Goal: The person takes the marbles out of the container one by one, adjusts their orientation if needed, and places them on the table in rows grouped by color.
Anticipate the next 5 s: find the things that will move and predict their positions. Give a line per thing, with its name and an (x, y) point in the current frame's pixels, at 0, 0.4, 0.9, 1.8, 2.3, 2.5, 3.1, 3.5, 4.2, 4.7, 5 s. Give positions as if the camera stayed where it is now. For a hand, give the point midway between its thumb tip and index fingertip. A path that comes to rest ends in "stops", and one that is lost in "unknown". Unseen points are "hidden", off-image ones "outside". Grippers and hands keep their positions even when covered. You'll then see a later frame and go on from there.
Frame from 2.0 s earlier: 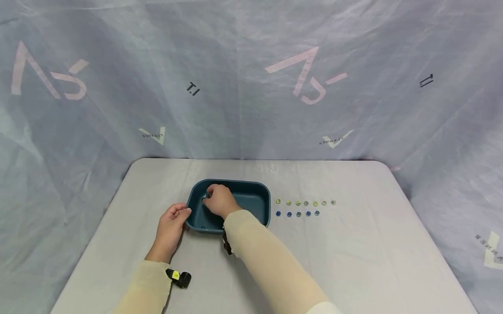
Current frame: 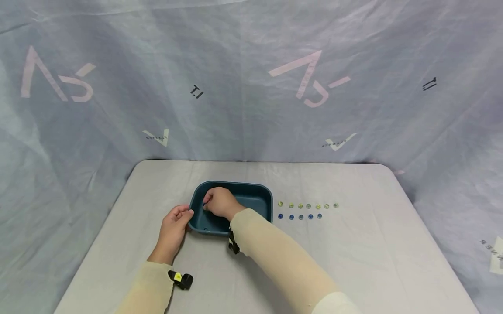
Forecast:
blue glass marble: (204, 204) (210, 206) (218, 208) (253, 208) (279, 206) (291, 206) (316, 209) (329, 213) stops
right hand: (205, 206) (209, 209) (217, 210) (251, 210) (280, 207) (292, 208) (317, 211) (330, 214) stops

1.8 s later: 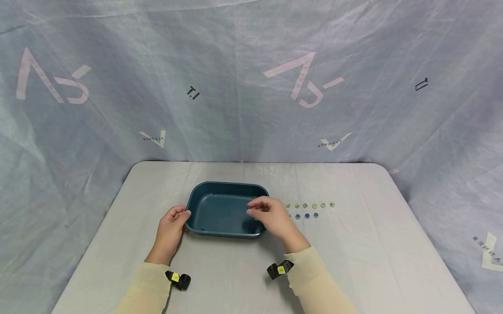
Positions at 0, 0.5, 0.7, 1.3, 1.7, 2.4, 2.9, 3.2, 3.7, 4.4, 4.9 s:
blue glass marble: (249, 208) (276, 205) (287, 206) (312, 208) (325, 212) stops
right hand: (248, 209) (276, 207) (288, 207) (313, 210) (326, 213) stops

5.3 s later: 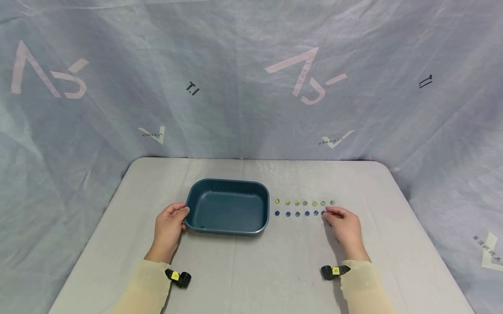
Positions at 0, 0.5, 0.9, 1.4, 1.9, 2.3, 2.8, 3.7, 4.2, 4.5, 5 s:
blue glass marble: (202, 227) (202, 227) (204, 217) (211, 198) (217, 220) (218, 227) (218, 228) (218, 228) (216, 219) (223, 209) (252, 202)
right hand: (326, 212) (298, 202) (285, 208) (253, 199) (224, 213) (220, 228) (217, 229) (219, 230) (216, 221) (222, 211) (252, 203)

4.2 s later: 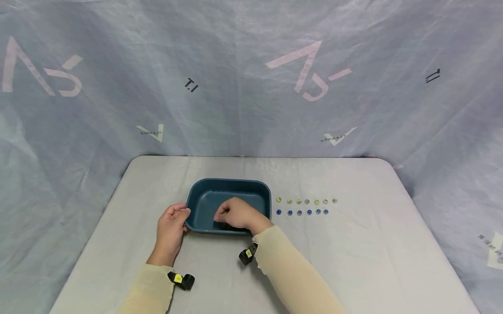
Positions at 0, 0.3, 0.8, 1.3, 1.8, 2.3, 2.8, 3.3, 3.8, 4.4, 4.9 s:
blue glass marble: (216, 219) (223, 209) (253, 202) (294, 199) (335, 198) (338, 206) (334, 210) stops
right hand: (216, 220) (222, 211) (253, 203) (294, 201) (336, 199) (340, 208) (336, 212) stops

